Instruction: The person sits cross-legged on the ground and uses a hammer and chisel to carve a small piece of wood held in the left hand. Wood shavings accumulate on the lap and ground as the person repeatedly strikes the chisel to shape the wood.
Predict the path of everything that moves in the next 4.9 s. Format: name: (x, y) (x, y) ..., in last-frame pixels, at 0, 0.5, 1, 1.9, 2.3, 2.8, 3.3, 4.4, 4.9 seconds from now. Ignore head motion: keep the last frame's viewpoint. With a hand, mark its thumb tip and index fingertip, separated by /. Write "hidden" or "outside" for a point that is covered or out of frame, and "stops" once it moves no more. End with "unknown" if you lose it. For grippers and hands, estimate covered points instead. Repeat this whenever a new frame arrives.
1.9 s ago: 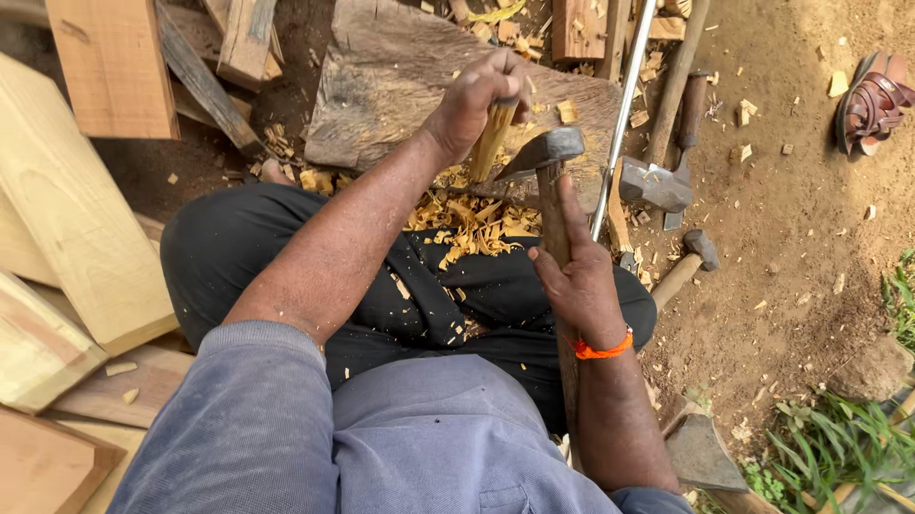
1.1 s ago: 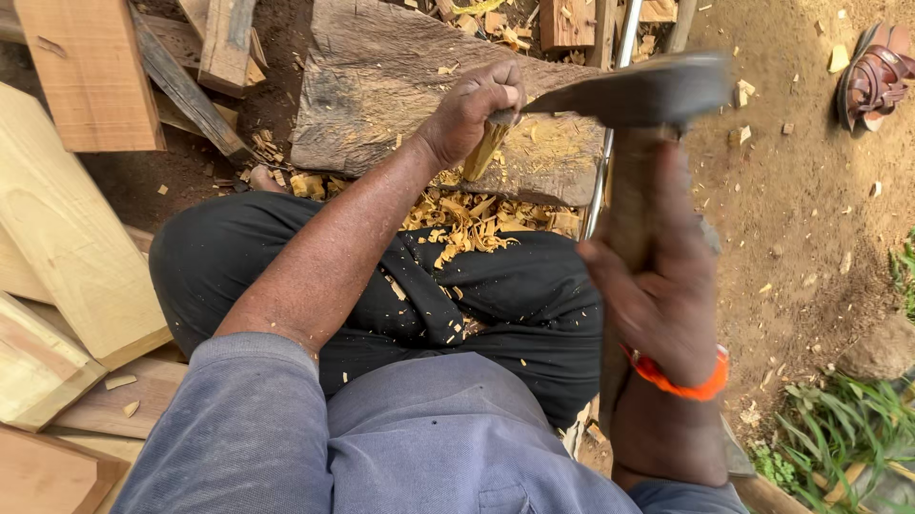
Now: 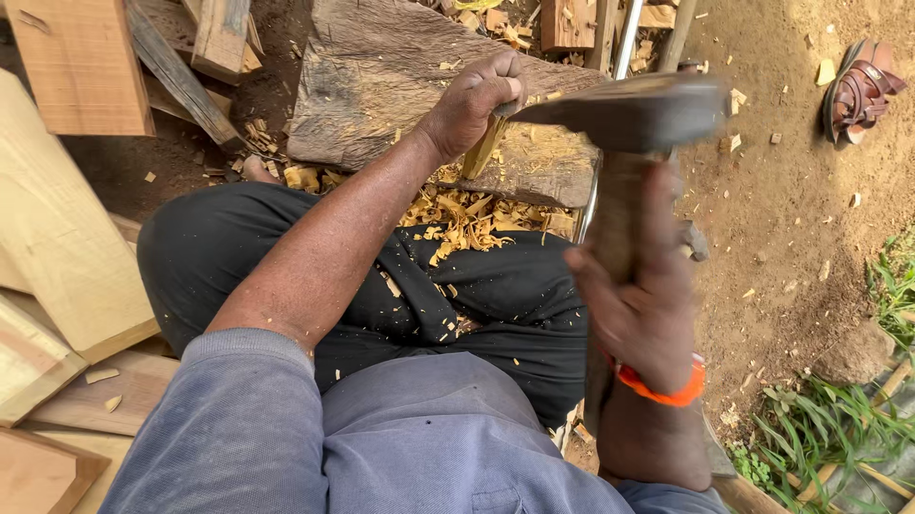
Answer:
steel adze with wooden handle: (619, 214) (578, 191) (531, 194) (523, 205) (532, 214) (557, 214) (548, 219) (528, 201) (549, 204)
small yellow wooden peg: (488, 141) (481, 138) (480, 121) (476, 133) (479, 142) (468, 129) (467, 123) (467, 137) (472, 142)
left hand: (515, 87)/(510, 99) (506, 75)/(500, 86) (507, 69)/(502, 80) (508, 80)/(502, 91) (499, 81)/(491, 90) (494, 62)/(494, 98) (484, 60)/(490, 91) (503, 85)/(494, 93) (500, 83)/(490, 99)
right hand: (571, 257)/(644, 167) (548, 247)/(602, 160) (521, 240)/(544, 150) (512, 253)/(536, 172) (520, 250)/(540, 167) (533, 255)/(571, 175) (526, 256)/(563, 174) (515, 243)/(547, 145) (526, 243)/(564, 152)

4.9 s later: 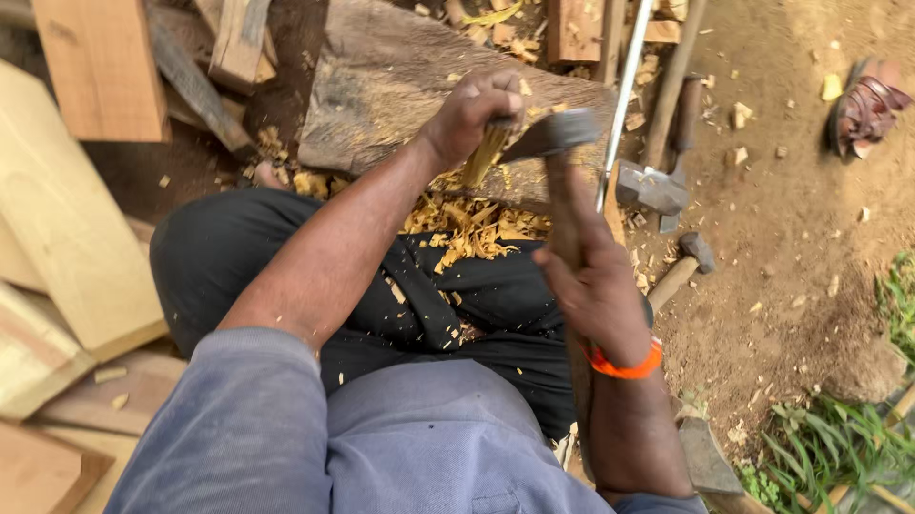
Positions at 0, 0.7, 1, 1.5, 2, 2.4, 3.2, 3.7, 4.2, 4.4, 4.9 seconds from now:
steel adze with wooden handle: (562, 210) (568, 203) (583, 207) (565, 215) (560, 217) (560, 213) (619, 217) (635, 228) (608, 233) (571, 213) (533, 208)
small yellow wooden peg: (486, 150) (484, 151) (482, 144) (482, 130) (488, 130) (488, 130) (488, 143) (487, 144) (483, 144) (483, 141) (478, 133)
left hand: (514, 93)/(505, 108) (507, 96)/(502, 109) (507, 94)/(500, 105) (503, 50)/(507, 91) (506, 52)/(513, 95) (505, 50)/(512, 94) (525, 88)/(518, 116) (526, 87)/(516, 119) (523, 83)/(513, 112) (518, 75)/(509, 105) (516, 74)/(504, 104)
right hand: (539, 249)/(578, 159) (545, 249)/(585, 159) (551, 251)/(602, 162) (544, 259)/(585, 184) (540, 258)/(576, 183) (541, 257)/(576, 183) (574, 259)/(650, 172) (584, 263)/(673, 175) (568, 276)/(644, 199) (537, 247)/(597, 153) (517, 250)/(544, 161)

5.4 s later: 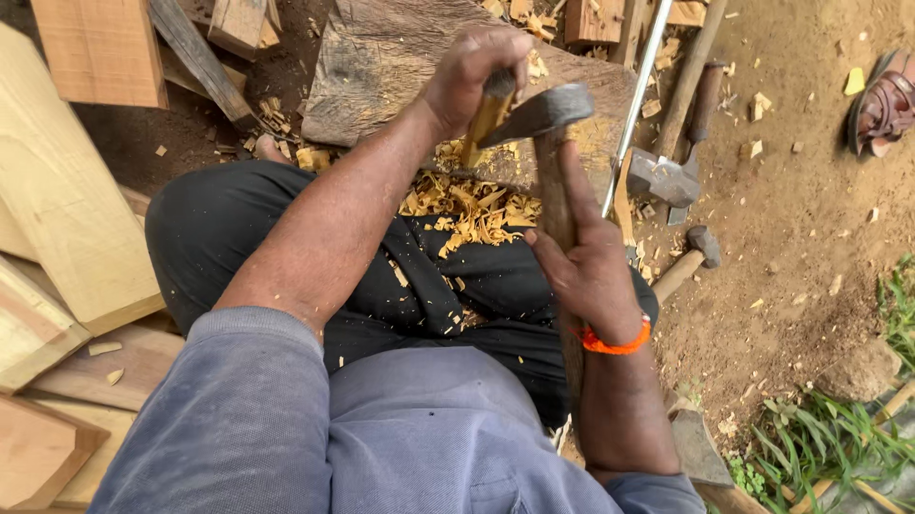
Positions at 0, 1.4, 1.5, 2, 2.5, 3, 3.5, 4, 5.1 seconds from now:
steel adze with wooden handle: (553, 190) (549, 187) (568, 195) (548, 196) (530, 197) (538, 196) (563, 194) (575, 203) (558, 200)
left hand: (525, 38)/(518, 73) (515, 28)/(515, 63) (511, 27)/(512, 64) (512, 32)/(510, 58) (522, 44)/(506, 59) (521, 44)/(508, 60) (528, 49)/(504, 62) (522, 48)/(499, 61) (523, 58)/(506, 72)
right hand: (536, 228)/(579, 133) (532, 236)/(569, 150) (542, 240)/(585, 155) (529, 241)/(564, 155) (519, 234)/(546, 141) (523, 239)/(549, 145) (540, 243)/(584, 156) (542, 239)/(587, 153) (531, 242)/(569, 156)

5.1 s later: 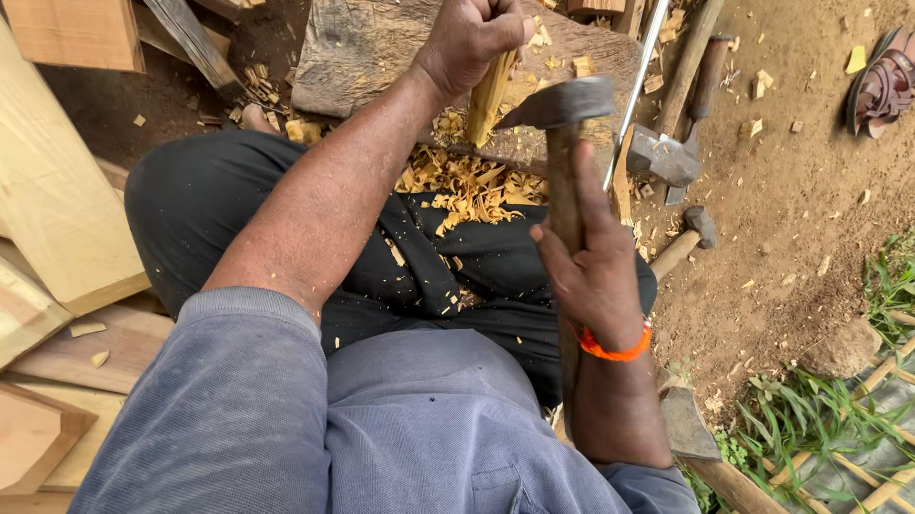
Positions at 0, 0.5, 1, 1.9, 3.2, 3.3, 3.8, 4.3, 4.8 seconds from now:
steel adze with wooden handle: (563, 186) (559, 196) (613, 193) (613, 172) (552, 173) (556, 175) (558, 207) (552, 186) (529, 186)
small yellow wooden peg: (490, 93) (496, 79) (498, 97) (499, 109) (501, 96) (509, 95) (501, 103) (496, 98) (495, 89)
left hand: (529, 32)/(510, 46) outside/(531, 28) (545, 25)/(531, 51) (559, 37)/(536, 66) (551, 24)/(537, 51) (551, 24)/(535, 48) (552, 38)/(530, 60) (542, 25)/(521, 48) (538, 14)/(522, 37)
right hand: (533, 228)/(576, 139) (542, 239)/(580, 162) (565, 240)/(624, 151) (577, 225)/(658, 126) (539, 222)/(589, 128) (530, 220)/(572, 126) (534, 244)/(577, 154) (529, 232)/(573, 140) (516, 229)/(548, 140)

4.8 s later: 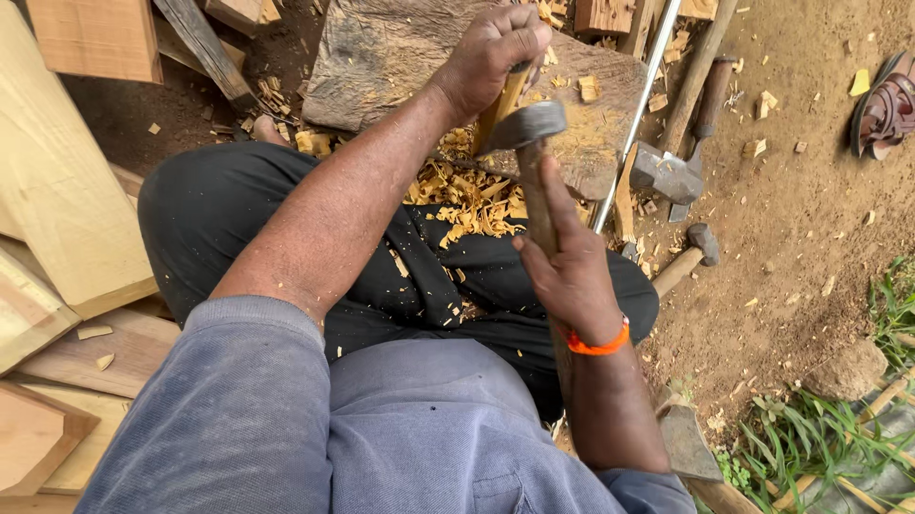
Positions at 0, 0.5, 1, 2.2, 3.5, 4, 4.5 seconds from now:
steel adze with wooden handle: (536, 200) (544, 201) (551, 197) (571, 196) (568, 206) (588, 202) (552, 191)
small yellow wooden peg: (503, 104) (499, 105) (496, 99) (482, 99) (488, 97) (499, 104) (497, 101)
left hand: (548, 33)/(530, 55) (541, 29)/(527, 52) (530, 14)/(533, 58) (516, 16)/(513, 58) outside/(529, 45) (546, 26)/(525, 69) (544, 23)/(524, 61)
right hand: (522, 241)/(555, 155) (523, 242)/(558, 155) (531, 241)/(572, 156) (553, 248)/(601, 166) (551, 246)/(594, 170) (553, 244)/(608, 161) (538, 237)/(573, 155)

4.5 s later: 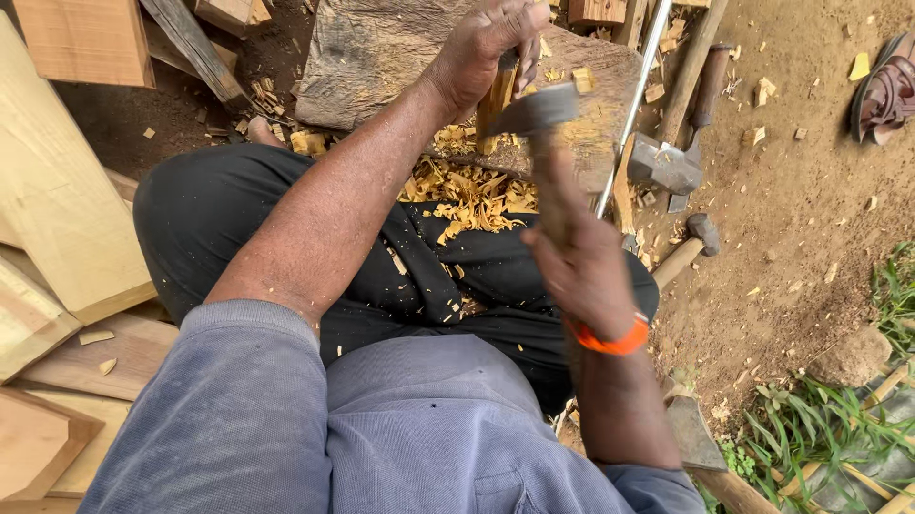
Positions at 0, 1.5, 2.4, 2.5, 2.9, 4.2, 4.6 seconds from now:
steel adze with wooden handle: (550, 188) (588, 203) (625, 205) (605, 200) (607, 208) (621, 215) (672, 203)
small yellow wooden peg: (495, 100) (498, 106) (493, 107) (482, 119) (512, 59) (528, 91) (518, 104)
left hand: (541, 21)/(521, 59) (536, 24)/(529, 43) (538, 37)/(533, 16) (492, 95)/(471, 89) (497, 64)/(503, 30) (551, 38)/(541, 42) (551, 43)/(546, 77)
right hand: (538, 235)/(571, 152) (557, 241)/(601, 155) (585, 231)/(656, 151) (578, 239)/(626, 166) (574, 229)/(633, 158) (587, 237)/(656, 164) (624, 248)/(721, 161)

